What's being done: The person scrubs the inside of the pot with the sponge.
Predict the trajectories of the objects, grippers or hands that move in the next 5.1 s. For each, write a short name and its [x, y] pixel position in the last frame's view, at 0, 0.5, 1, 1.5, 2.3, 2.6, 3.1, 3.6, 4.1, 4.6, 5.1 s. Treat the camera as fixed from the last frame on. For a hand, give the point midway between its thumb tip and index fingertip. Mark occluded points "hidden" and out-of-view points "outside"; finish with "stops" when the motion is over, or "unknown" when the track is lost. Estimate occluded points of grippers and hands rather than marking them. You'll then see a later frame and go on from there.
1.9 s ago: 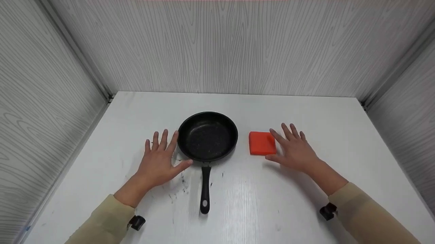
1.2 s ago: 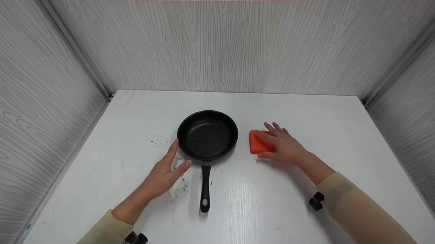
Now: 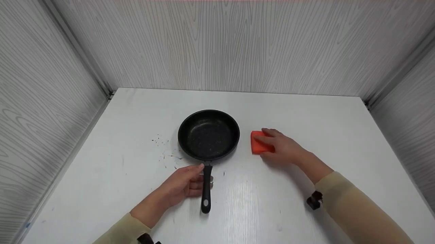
orange sponge: [264, 142] [263, 143] [260, 140] [250, 136] [232, 143] [231, 144] [227, 147] [221, 149] [217, 150] [215, 150] [209, 151]
right hand: [256, 142] [257, 142] [254, 139] [244, 136] [225, 143] [224, 146] [221, 146] [215, 149] [211, 151] [209, 150] [205, 150]

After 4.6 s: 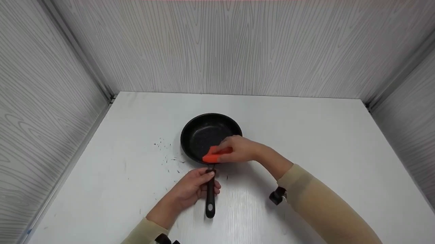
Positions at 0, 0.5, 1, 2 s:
orange sponge: [217, 154] [212, 155] [206, 155] [203, 155]
right hand: [212, 153] [207, 154] [203, 154] [200, 154]

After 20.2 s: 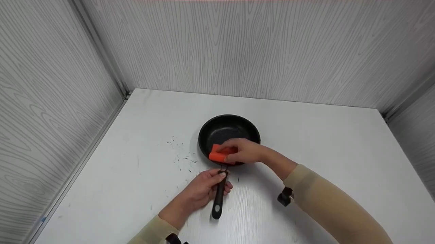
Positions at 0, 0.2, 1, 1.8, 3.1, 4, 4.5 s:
orange sponge: [224, 153] [220, 151] [213, 145] [212, 143] [214, 135] [221, 134] [226, 134]
right hand: [218, 152] [215, 150] [207, 144] [206, 142] [208, 135] [217, 135] [221, 136]

